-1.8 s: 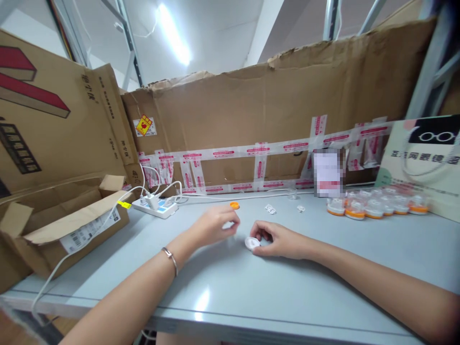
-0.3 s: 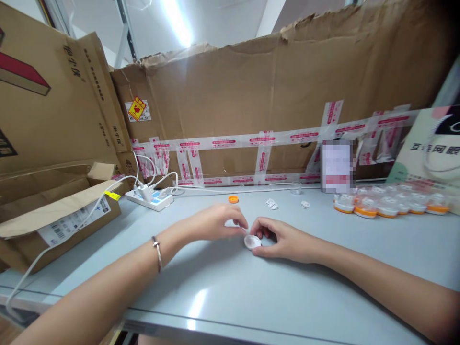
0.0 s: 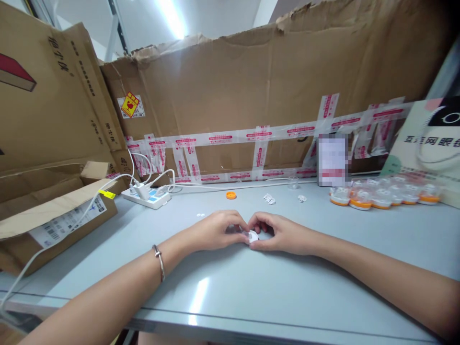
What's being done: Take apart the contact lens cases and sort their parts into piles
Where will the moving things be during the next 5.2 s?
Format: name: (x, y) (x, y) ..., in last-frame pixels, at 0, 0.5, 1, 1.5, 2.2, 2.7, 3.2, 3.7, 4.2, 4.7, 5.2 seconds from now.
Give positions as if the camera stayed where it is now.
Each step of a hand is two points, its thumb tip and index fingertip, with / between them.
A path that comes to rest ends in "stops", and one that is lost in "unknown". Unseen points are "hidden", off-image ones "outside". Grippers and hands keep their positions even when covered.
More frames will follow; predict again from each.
white round disc: (253, 237) (250, 237) (192, 198) hidden hidden (196, 200) (196, 200) (196, 200) (205, 202) stops
small white gear: hidden hidden (247, 237) (247, 237) (197, 197) (187, 200) (177, 203) stops
orange cap: (231, 195) (231, 195) (231, 195) (231, 195) (231, 195) (231, 195) (241, 199) (236, 202) stops
left hand: (250, 243)/(249, 237) (255, 249)/(253, 234) (194, 199)/(192, 192) (215, 200)/(219, 197) (199, 201)/(204, 203) (192, 196)/(194, 194) (235, 205)/(244, 204) (199, 188)/(206, 191) (198, 204)/(203, 204) (179, 189)/(184, 192) (171, 194)/(177, 196)
right hand: (251, 247)/(250, 235) (252, 254)/(249, 225) (255, 256)/(251, 222) (258, 258)/(253, 225) (263, 258)/(255, 227) (258, 250)/(256, 229) (256, 252)/(256, 235) (255, 252)/(256, 236) (254, 252)/(256, 237) (248, 219)/(243, 207) (238, 213)/(236, 198)

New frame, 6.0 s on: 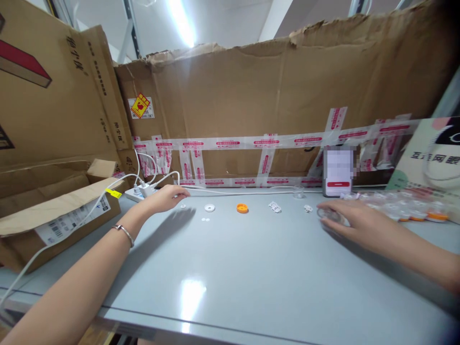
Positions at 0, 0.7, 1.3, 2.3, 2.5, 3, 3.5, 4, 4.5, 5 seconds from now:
orange lens case base: (330, 219) (248, 235) (261, 232) (261, 229) (260, 229) (258, 229) (253, 230) (257, 229) (255, 237) (255, 237)
clear lens case cover: (327, 212) (250, 222) (262, 225) (264, 224) (264, 224) (262, 223) (256, 222) (259, 222) (260, 216) (318, 192)
left hand: (185, 195)/(189, 197) (274, 247)/(265, 233) (280, 240)/(280, 235) (265, 244)/(254, 239) (263, 242)/(252, 239) (263, 244)/(254, 235) (262, 244)/(254, 231) (261, 245)/(252, 217) stops
right hand: (323, 216)/(318, 210) (247, 217)/(254, 215) (245, 241)/(261, 225) (249, 233)/(260, 222) (246, 233)/(262, 221) (250, 232)/(257, 227) (251, 232)/(249, 221) (249, 231)/(247, 212) (252, 222)/(251, 206) (314, 193)/(316, 188)

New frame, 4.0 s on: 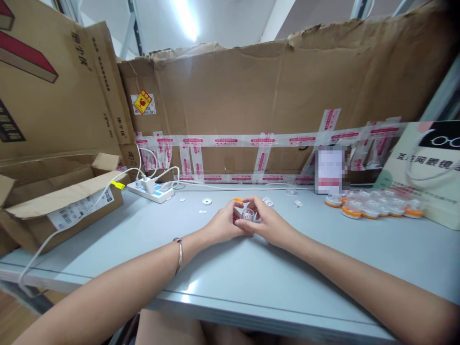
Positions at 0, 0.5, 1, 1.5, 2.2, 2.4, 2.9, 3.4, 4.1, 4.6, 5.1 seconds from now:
orange lens case base: (247, 219) (246, 226) (246, 227) (245, 226) (245, 225) (246, 226) (246, 227) stops
clear lens case cover: (249, 212) (249, 207) (307, 189) (306, 191) (301, 192) stops
white lens basket holder: hidden hidden (246, 216) (246, 217) (246, 216) (246, 217) (247, 209) (257, 195) (249, 204) (249, 209) (248, 208)
left hand: (252, 234)/(245, 210) (253, 234)/(245, 210) (252, 235)/(244, 208) (252, 236)/(245, 208) (252, 234)/(244, 207) (252, 233)/(244, 210) (251, 232)/(245, 213) (245, 213)/(251, 194) (247, 209)/(249, 202) (244, 212)/(250, 209) (242, 211)/(246, 210)
right hand: (241, 222)/(240, 205) (244, 213)/(244, 199) (305, 190)/(306, 185) (304, 192)/(308, 184) (244, 222)/(244, 221) (246, 220)/(243, 222) (248, 209)/(243, 207) (258, 198)/(263, 196) (253, 200)/(246, 201) (249, 209)/(241, 204) (247, 205)/(241, 211)

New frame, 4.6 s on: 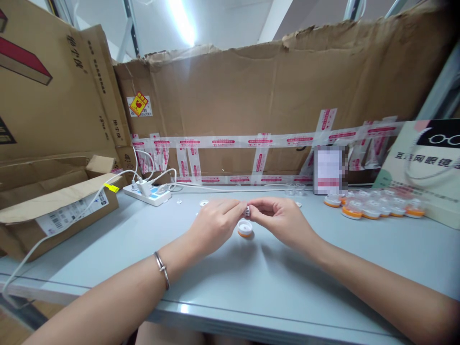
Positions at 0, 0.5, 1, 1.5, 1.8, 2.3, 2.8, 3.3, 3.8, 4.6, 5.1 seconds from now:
white lens basket holder: (247, 211) (246, 210) (234, 198) (232, 198) (233, 198) (231, 196) (241, 199) (242, 199) (246, 208) (246, 213) (245, 213)
white basket flap: hidden hidden (262, 192) (271, 203) (267, 206) stops
left hand: (242, 213)/(248, 211) (239, 213)/(243, 212) (238, 205)/(237, 202) (237, 204)/(236, 201) (237, 204)/(237, 202) (236, 201)/(237, 195) (241, 203)/(239, 202) (237, 205)/(245, 194) (242, 212)/(245, 208) (241, 216)/(240, 218) (240, 218)/(241, 218)
right hand: (246, 211)/(238, 206) (244, 207)/(239, 213) (262, 196)/(261, 196) (276, 203)/(273, 205) (279, 202)/(276, 205) (250, 196)/(246, 197) (246, 202)/(241, 199) (244, 206)/(243, 201) (248, 206)/(239, 204) (246, 209)/(243, 214) (246, 209)/(241, 213)

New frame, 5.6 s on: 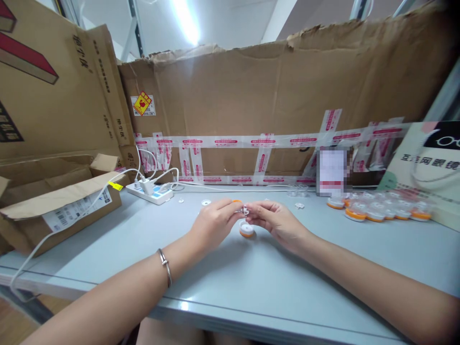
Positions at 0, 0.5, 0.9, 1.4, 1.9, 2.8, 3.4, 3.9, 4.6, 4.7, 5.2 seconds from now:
orange lens case base: (247, 234) (247, 234) (247, 234) (247, 234) (247, 234) (247, 234) (247, 232) (247, 231) (244, 237) (243, 236) (243, 244)
white lens case cup: (247, 228) (247, 228) (247, 228) (247, 228) (247, 228) (247, 228) (247, 226) (247, 226) (245, 226) (245, 224) (252, 211)
white lens basket holder: (245, 210) (249, 210) (245, 207) (234, 195) (236, 194) (296, 184) (301, 199) (306, 211) stops
white basket flap: hidden hidden hidden (279, 192) (276, 203) stops
left hand: (242, 213)/(246, 210) (249, 217)/(252, 211) (249, 212)/(249, 209) (238, 199)/(238, 199) (240, 194)/(241, 199) (244, 212)/(243, 211) (250, 239)/(244, 223) (251, 237)/(243, 227) (244, 242)/(244, 231) (244, 243)/(244, 233) (240, 247)/(245, 237)
right hand: (249, 206)/(244, 210) (246, 209)/(245, 216) (245, 208)/(246, 210) (277, 190)/(281, 190) (274, 198)/(273, 200) (296, 184)/(295, 187) (271, 205)/(273, 205) (247, 236)/(247, 229) (244, 233)/(239, 226) (246, 228)/(240, 220) (249, 215)/(251, 202)

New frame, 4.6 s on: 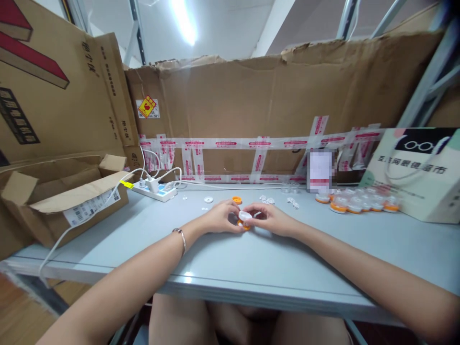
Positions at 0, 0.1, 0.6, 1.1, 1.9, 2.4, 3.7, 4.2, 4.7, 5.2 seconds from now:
orange lens case base: (244, 226) (244, 225) (244, 231) (244, 233) (249, 240) (247, 236) stops
white lens case cup: (245, 217) (245, 215) (250, 206) stops
left hand: (244, 231)/(244, 222) (245, 232)/(244, 224) (241, 235)/(245, 227) (241, 239)/(245, 227) (250, 242)/(248, 238) (243, 237)/(242, 235) (207, 191)/(208, 172) unknown
right hand: (245, 222)/(240, 218) (246, 219)/(240, 213) (248, 209)/(249, 198) (246, 206)/(249, 203) (250, 252)/(247, 235) (248, 248)/(247, 233) stops

